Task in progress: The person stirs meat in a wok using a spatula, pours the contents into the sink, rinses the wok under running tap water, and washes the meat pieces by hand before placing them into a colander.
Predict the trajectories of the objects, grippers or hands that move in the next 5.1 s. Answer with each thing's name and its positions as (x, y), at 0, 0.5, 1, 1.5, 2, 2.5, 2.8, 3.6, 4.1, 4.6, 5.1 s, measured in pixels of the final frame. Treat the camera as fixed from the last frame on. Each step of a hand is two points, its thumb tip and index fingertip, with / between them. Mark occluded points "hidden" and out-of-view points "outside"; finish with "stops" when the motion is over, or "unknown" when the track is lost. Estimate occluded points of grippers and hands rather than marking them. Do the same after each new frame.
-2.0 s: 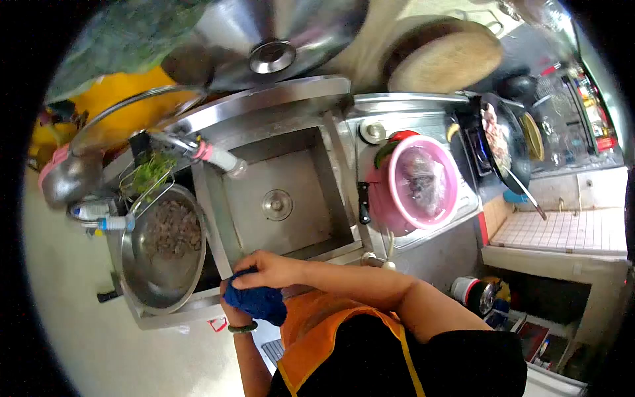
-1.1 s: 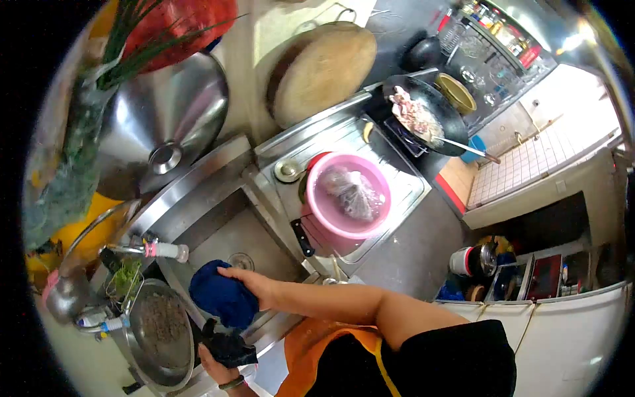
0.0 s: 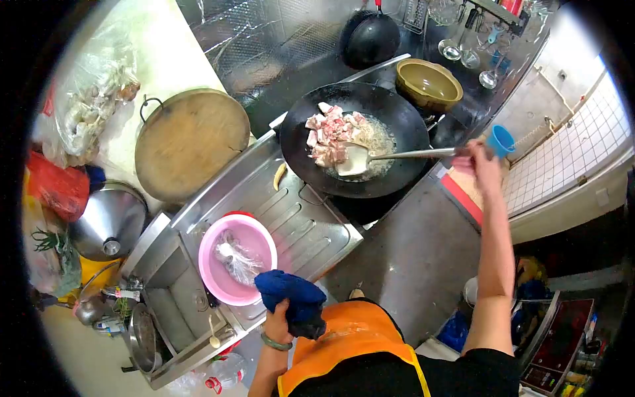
blue cloth: (289, 290) (287, 274) (313, 284) (302, 291) (303, 290) (309, 290) (309, 297) (309, 298) (308, 306) (313, 305) (313, 307)
dark grey cloth: (308, 326) (302, 308) (341, 311) (329, 318) (326, 317) (331, 318) (330, 324) (331, 323) (331, 331) stops
metal spatula with wooden handle: (407, 155) (401, 128) (393, 117) (422, 166) (397, 146) (412, 123) (385, 123) (404, 180) (436, 111) (400, 127) (401, 107)
pale pink meat chunks: (335, 136) (343, 140) (338, 146) (351, 149) (351, 128) (345, 142) (336, 140) (343, 155) (347, 137) (348, 144) (343, 152)
left hand: (286, 301)/(287, 287) (286, 282)/(284, 270) (310, 290)/(307, 282) (299, 296)/(295, 286) (299, 296)/(299, 285) (305, 296)/(308, 288) (304, 303)/(307, 295) (302, 302)/(309, 293) (303, 310)/(310, 300) (306, 310)/(313, 301) (309, 311)/(314, 302)
right hand: (472, 143)/(469, 144) (445, 123)/(438, 123) (439, 121)/(433, 115) (492, 185)/(487, 177) (439, 161)/(434, 152) (454, 101)/(450, 104) (429, 124)/(422, 119) (460, 208)/(451, 201) (478, 115)/(474, 111) (443, 123)/(437, 120) (458, 114)/(453, 109)

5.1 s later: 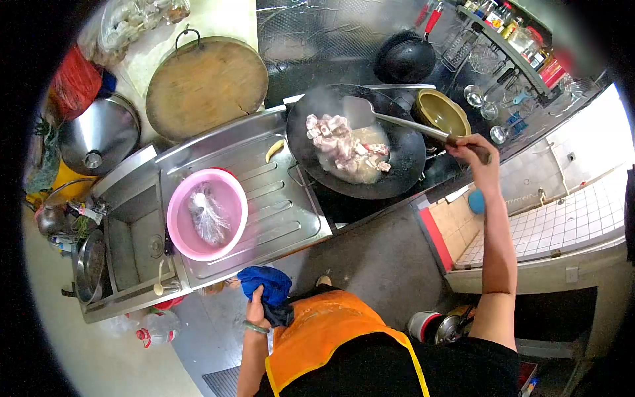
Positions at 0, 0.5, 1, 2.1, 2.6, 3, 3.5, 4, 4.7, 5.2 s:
blue cloth: (266, 284) (264, 287) (267, 286) (270, 284) (273, 274) (278, 249) (275, 260) (266, 265) (279, 239) (289, 223)
dark grey cloth: (280, 314) (278, 317) (280, 317) (282, 315) (284, 304) (287, 281) (285, 294) (274, 298) (289, 269) (308, 250)
metal spatula with wooden handle: (412, 126) (414, 156) (389, 126) (445, 134) (412, 151) (429, 150) (283, 200) (265, 196) (250, 194) (250, 194)
left hand: (260, 286)/(268, 280) (258, 290)/(267, 283) (261, 289)/(269, 284) (264, 287)/(274, 282) (267, 276)/(272, 271) (275, 255)/(277, 248) (274, 267)/(275, 260) (263, 273)/(265, 266) (276, 246)/(279, 241) (286, 228)/(288, 224)
right hand: (462, 147)/(459, 142) (460, 149)/(454, 152) (417, 145)/(416, 138) (471, 146)/(469, 142) (461, 166)/(458, 162) (461, 190)/(461, 183) (320, 256)/(316, 251) (293, 241)/(286, 236) (409, 188)/(407, 179) (403, 193)/(403, 185)

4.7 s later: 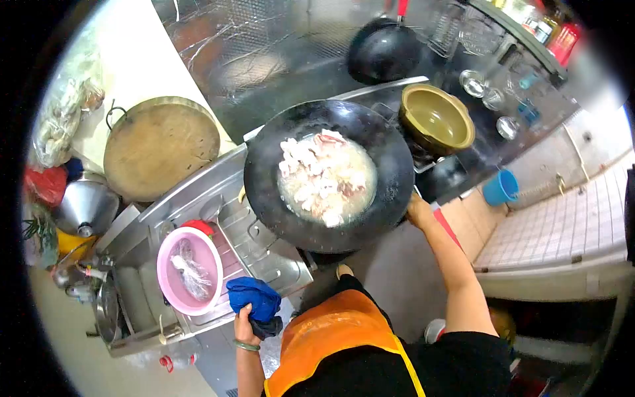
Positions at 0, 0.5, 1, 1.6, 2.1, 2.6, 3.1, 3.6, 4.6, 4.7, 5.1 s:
blue cloth: (254, 297) (260, 281) (275, 281) (400, 90) (382, 109) (387, 106) (390, 86) (141, 273) (164, 282) (169, 280) (175, 290)
dark grey cloth: (266, 326) (282, 307) (291, 314) (249, 266) (259, 242) (264, 245) (182, 342) outside (102, 361) (96, 352) (69, 326)
large black wok: (329, 177) (329, 177) (329, 177) (329, 177) (324, 175) (322, 179) (266, 260) (142, 369) (136, 337) (134, 329) (120, 322)
pale pink meat chunks: (323, 176) (323, 176) (323, 176) (323, 176) (319, 173) (317, 176) (260, 247) (139, 358) (136, 314) (137, 306) (124, 286)
left hand: (250, 306)/(255, 296) (256, 289)/(261, 280) (272, 294)/(265, 278) (227, 273)/(218, 251) (251, 242)/(244, 238) (252, 238)/(261, 241) (163, 336)/(170, 329) outside (91, 351)/(95, 350) (86, 342)/(88, 341) (61, 312)/(64, 312)
right hand: (405, 209)/(402, 200) (397, 216)/(398, 207) (389, 255)/(367, 235) (404, 82)/(402, 82) (382, 107)/(379, 98) (387, 102)/(382, 100) (389, 74)/(373, 70) (138, 253)/(142, 247) (159, 281)/(163, 265) (164, 278)/(170, 267) (172, 287)/(178, 286)

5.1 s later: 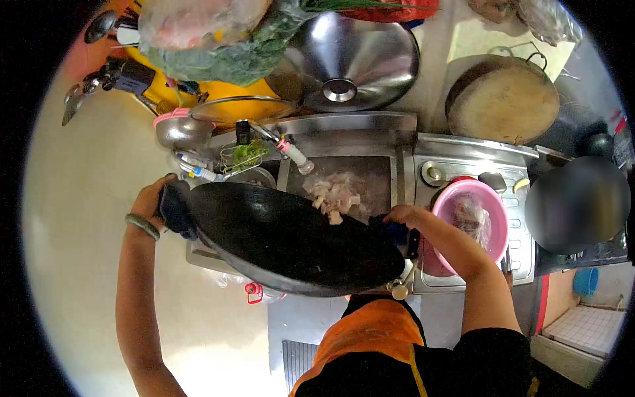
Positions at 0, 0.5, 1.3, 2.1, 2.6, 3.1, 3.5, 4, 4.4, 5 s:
blue cloth: (390, 229) (391, 187) (375, 171) (454, 167) (460, 167) stops
dark grey cloth: (177, 208) (225, 285) (280, 312) stops
large black wok: (295, 238) (316, 245) (334, 243) (331, 241) (312, 244) (311, 240) (306, 243) (305, 245) stops
left hand: (173, 178)/(180, 181) (207, 265)/(216, 264) (266, 306)/(267, 301) (273, 311)/(275, 306) stops
right hand: (387, 225)/(388, 226) (386, 184)/(389, 170) (369, 167)/(368, 156) (446, 163)/(440, 149) (289, 155)/(282, 153) (304, 170)/(300, 169) (297, 155)/(293, 160) (287, 167)/(292, 171) (291, 169)/(299, 168) (282, 168)/(285, 171)

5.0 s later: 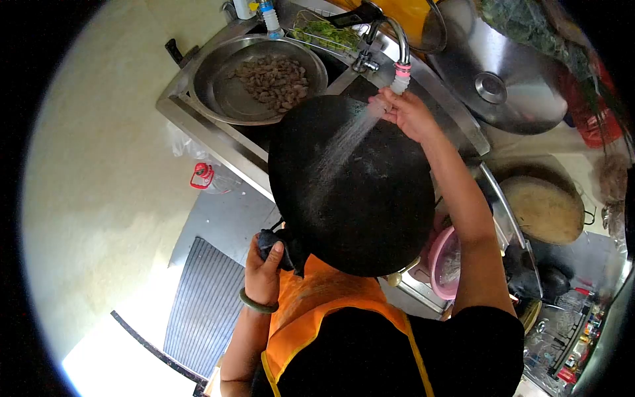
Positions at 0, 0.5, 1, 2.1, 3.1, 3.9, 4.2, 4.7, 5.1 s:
dark grey cloth: (282, 249) (282, 250) (281, 249) (282, 250) (284, 251) (455, 286) hidden hidden (461, 363)
large black wok: (351, 186) (353, 187) (351, 188) (356, 185) (356, 187) (325, 186) (301, 206) (384, 356) (488, 343)
right hand: (389, 88)/(379, 91) (386, 93)/(387, 85) (398, 102)/(399, 99) (387, 115)/(384, 113) (413, 143)/(417, 147) (341, 167)/(339, 171) (339, 163)/(337, 167) (485, 237)/(477, 238) (513, 320)/(513, 321)

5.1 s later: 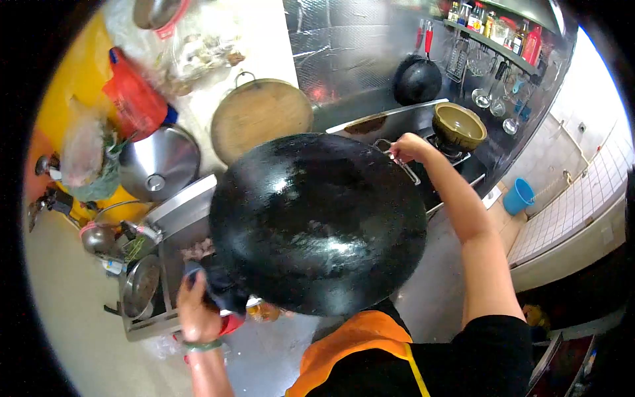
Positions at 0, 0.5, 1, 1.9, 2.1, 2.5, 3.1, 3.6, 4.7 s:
dark grey cloth: (218, 286) (346, 204) (360, 201) (327, 206) (327, 206) (327, 206) hidden hidden hidden
large black wok: (317, 224) (390, 155) (391, 156) (392, 149) stops
pink plastic basin holding a bag: (271, 226) (271, 226) (271, 226) (271, 226) (271, 226) (275, 214) (280, 208) stops
left hand: (199, 272)/(198, 261) (345, 193)/(339, 192) (360, 192)/(352, 194) (247, 280)/(245, 272) (198, 301)/(196, 296) (201, 295)/(199, 290) (194, 265)/(194, 262) (200, 259)/(197, 255) (219, 262)/(220, 259)
right hand: (393, 158)/(396, 158) (413, 109)/(422, 116) (410, 113)/(421, 119) (314, 223)/(317, 230) (290, 253)/(293, 263) (308, 222)/(308, 232) (298, 201)/(307, 198) (167, 239)/(167, 232) (210, 247)/(205, 239)

